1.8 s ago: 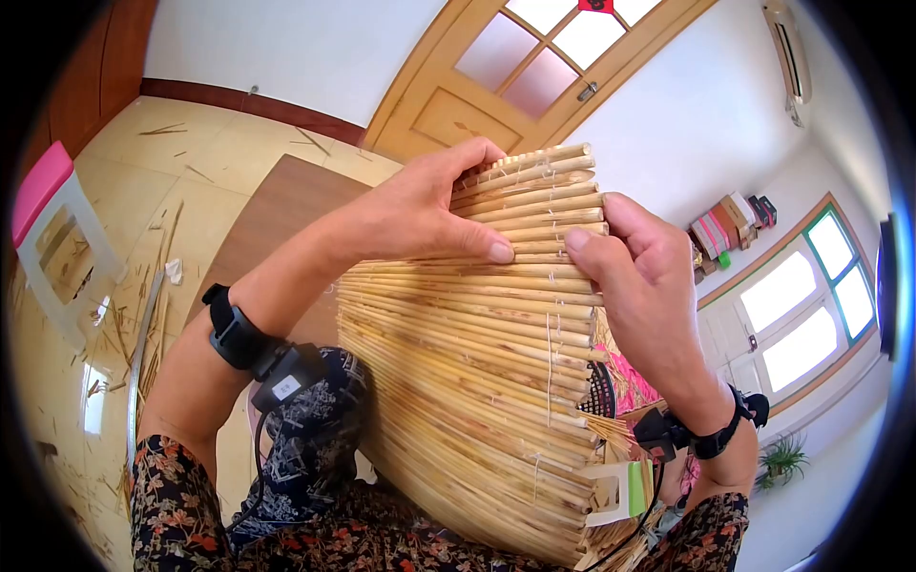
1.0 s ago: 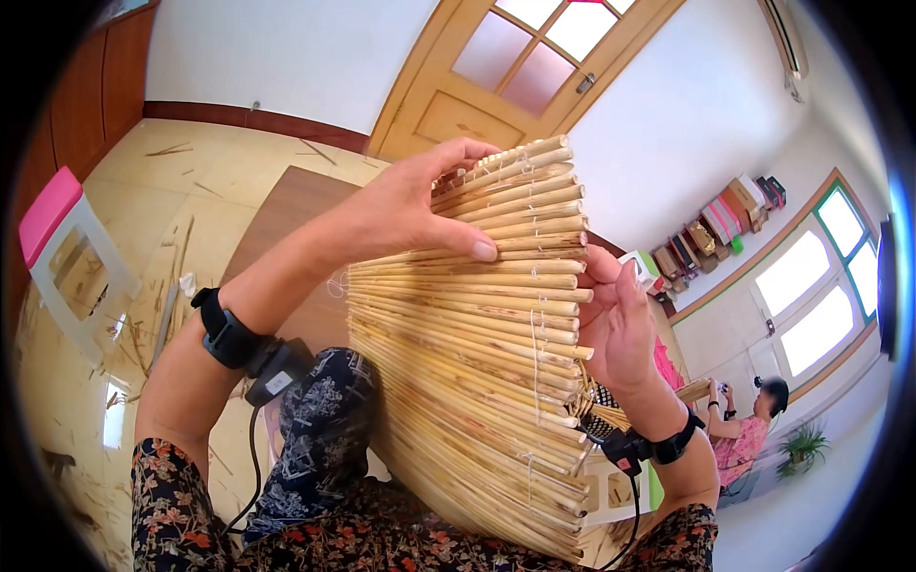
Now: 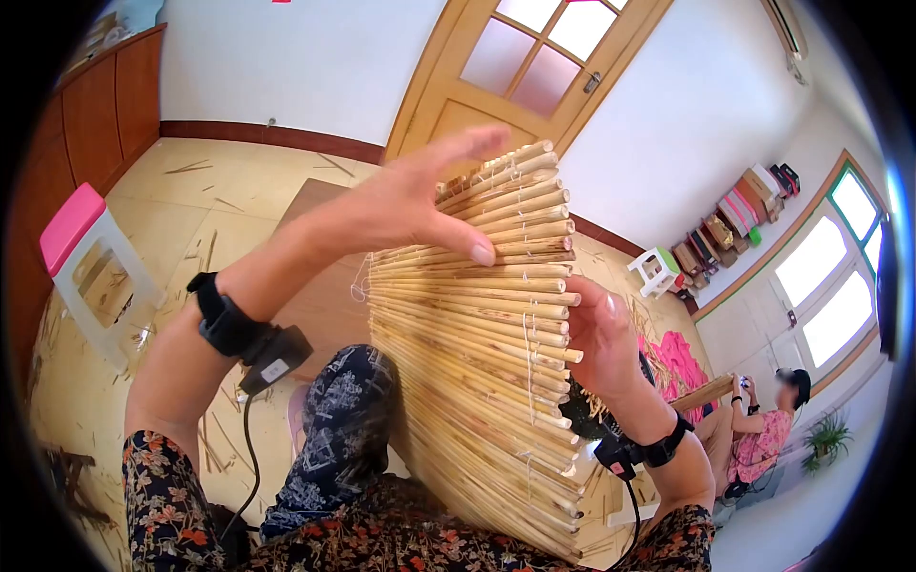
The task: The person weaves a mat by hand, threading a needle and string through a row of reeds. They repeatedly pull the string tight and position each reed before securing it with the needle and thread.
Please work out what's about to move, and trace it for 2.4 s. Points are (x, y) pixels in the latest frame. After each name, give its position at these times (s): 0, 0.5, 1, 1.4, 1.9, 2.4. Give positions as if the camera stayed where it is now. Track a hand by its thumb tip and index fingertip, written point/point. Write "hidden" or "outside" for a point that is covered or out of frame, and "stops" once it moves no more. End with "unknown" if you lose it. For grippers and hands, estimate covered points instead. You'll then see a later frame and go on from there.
woven reed mat: (479, 340) (489, 396) (481, 379) (470, 374) (462, 369) (459, 370)
left hand: (493, 257)/(503, 138) (483, 315)/(517, 285) (507, 308)/(529, 273) (521, 323)/(540, 278) (520, 326)/(534, 279) (519, 328)/(532, 278)
right hand: (604, 286)/(532, 275) (578, 310)/(527, 285) (544, 310)/(547, 291) (536, 316)/(540, 300) (526, 314)/(518, 304) (524, 302)/(503, 299)

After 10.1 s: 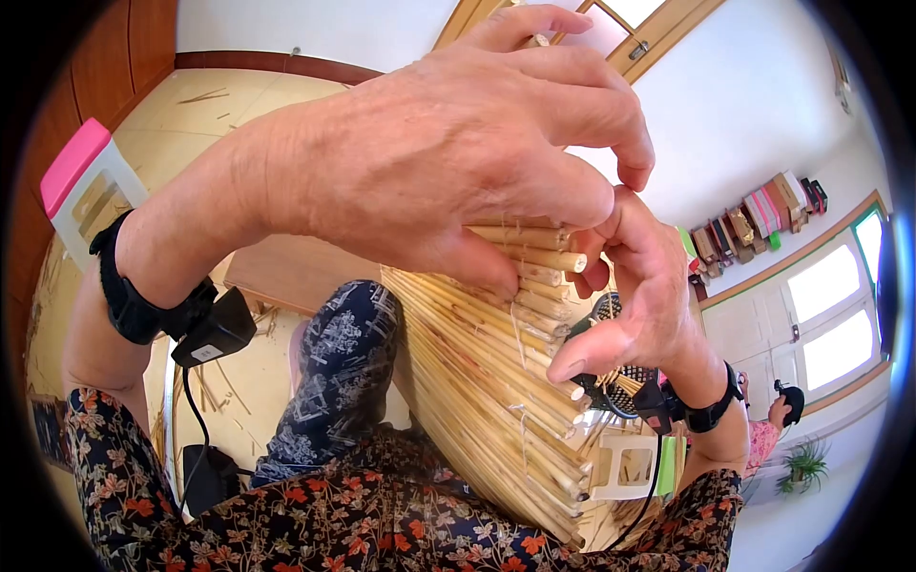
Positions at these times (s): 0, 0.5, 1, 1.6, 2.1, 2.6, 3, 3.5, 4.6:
woven reed mat: (484, 336) (477, 310) (512, 360) (408, 332) (436, 320) (442, 313) (436, 306) (439, 303) (563, 230)
needle with white thread: hidden hidden hidden (397, 349) (378, 358) (373, 359) hidden hidden (456, 265)
right hand: (536, 374)/(584, 258) (595, 322)/(564, 229) (727, 345)/(719, 294) (418, 409)/(415, 380) (406, 404)/(397, 383) (458, 369)/(415, 356) (464, 375)/(433, 368) (461, 373)/(432, 359) (486, 276)/(485, 280)

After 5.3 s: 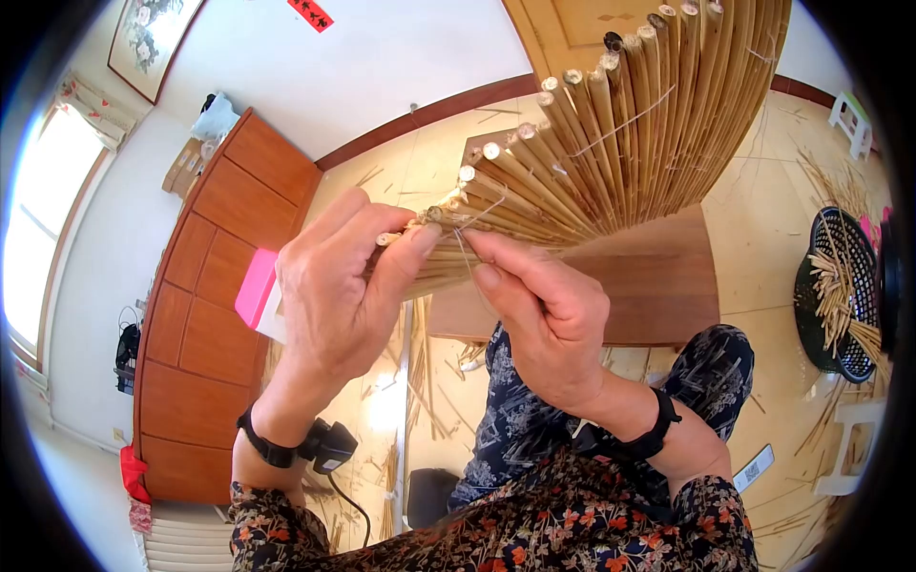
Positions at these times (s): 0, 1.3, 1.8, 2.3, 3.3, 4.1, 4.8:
woven reed mat: (594, 172) (580, 178) (590, 171) (592, 169) (594, 168) (607, 270) (581, 311)
needle with white thread: (464, 252) (476, 239) (488, 221) (488, 220) (489, 218) (558, 402) (571, 419)
left hand: (422, 228)/(403, 225) (445, 194)/(404, 223) (463, 181)/(415, 210) (460, 179)/(416, 202) (467, 182)/(414, 215) (546, 352)/(500, 369) (521, 397)/(534, 362)
right hand: (483, 269)/(475, 232) (493, 264)/(479, 232) (499, 238)/(485, 210) unknown

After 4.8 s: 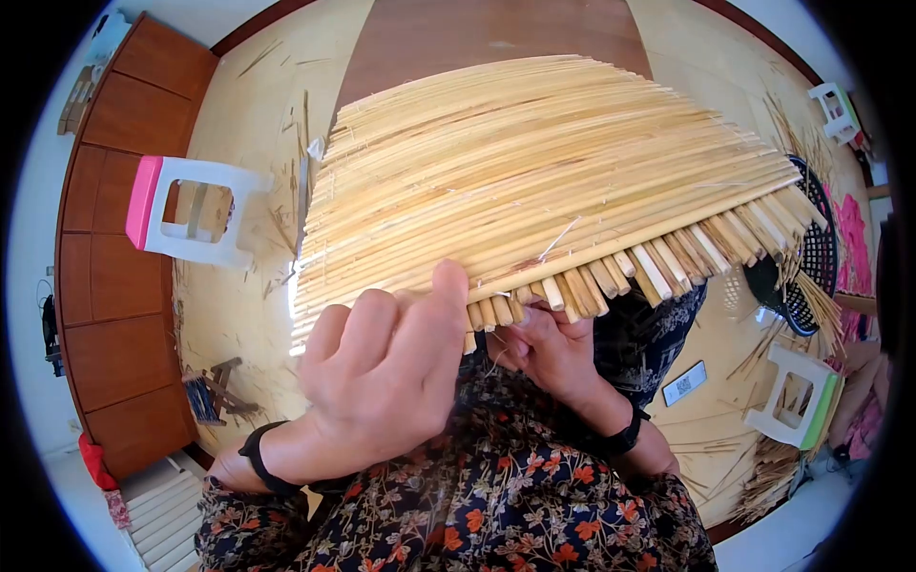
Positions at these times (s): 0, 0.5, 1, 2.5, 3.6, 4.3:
woven reed mat: (522, 186) (531, 177) (533, 181) (525, 198) (560, 144) (557, 168)
needle with white thread: (501, 343) (507, 337) hidden hidden (467, 351) (455, 369)
left hand: (425, 319)/(442, 267) (413, 327)/(445, 259) (428, 313)/(454, 272) (487, 313)/(425, 265) (457, 272)/(400, 232) (438, 289)/(386, 267)
right hand: (510, 311)/(503, 313) (511, 317)/(505, 308) (502, 327)/(507, 334) (491, 319)/(473, 300) (472, 288)/(462, 304) (453, 295)/(447, 310)

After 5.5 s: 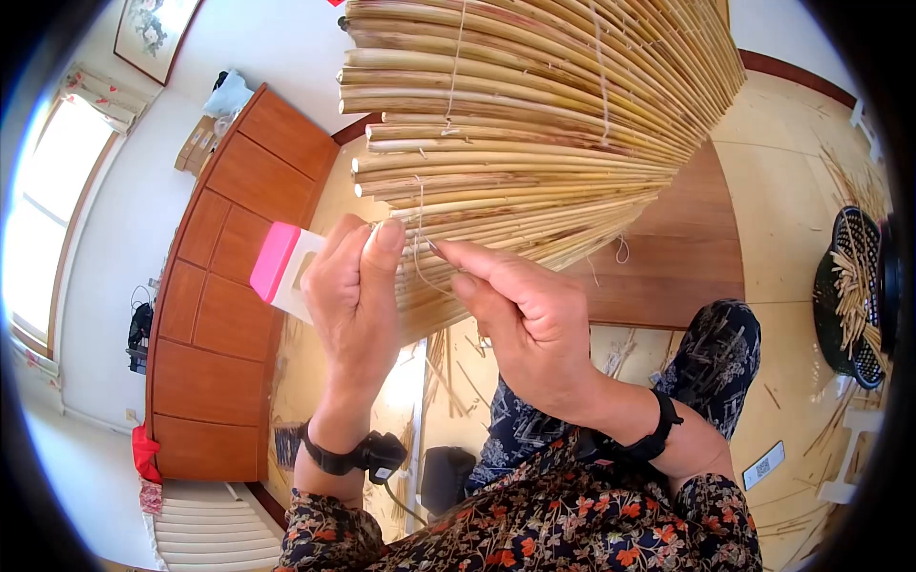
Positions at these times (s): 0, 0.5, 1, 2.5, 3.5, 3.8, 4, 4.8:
woven reed mat: (551, 143) (566, 138) (578, 132) (698, 312) (694, 307) (695, 212) (659, 154) (619, 151)
needle with white thread: (429, 249) (437, 241) (453, 255) (653, 457) (645, 451) (635, 351) (614, 291) (552, 248)
left hand: (388, 220)/(386, 264) (412, 216)/(397, 256) (438, 239)/(419, 265) (675, 398)/(654, 353) (659, 374)/(640, 338) (635, 285)/(601, 265) (584, 240)/(552, 230) (534, 224)/(510, 221)
right hand: (457, 283)/(448, 245) (461, 276)/(451, 235) (484, 296)/(469, 260) (671, 410)/(659, 410) (664, 415)/(651, 395) (661, 363)/(646, 337) (642, 294)/(622, 263) (574, 277)/(556, 252)

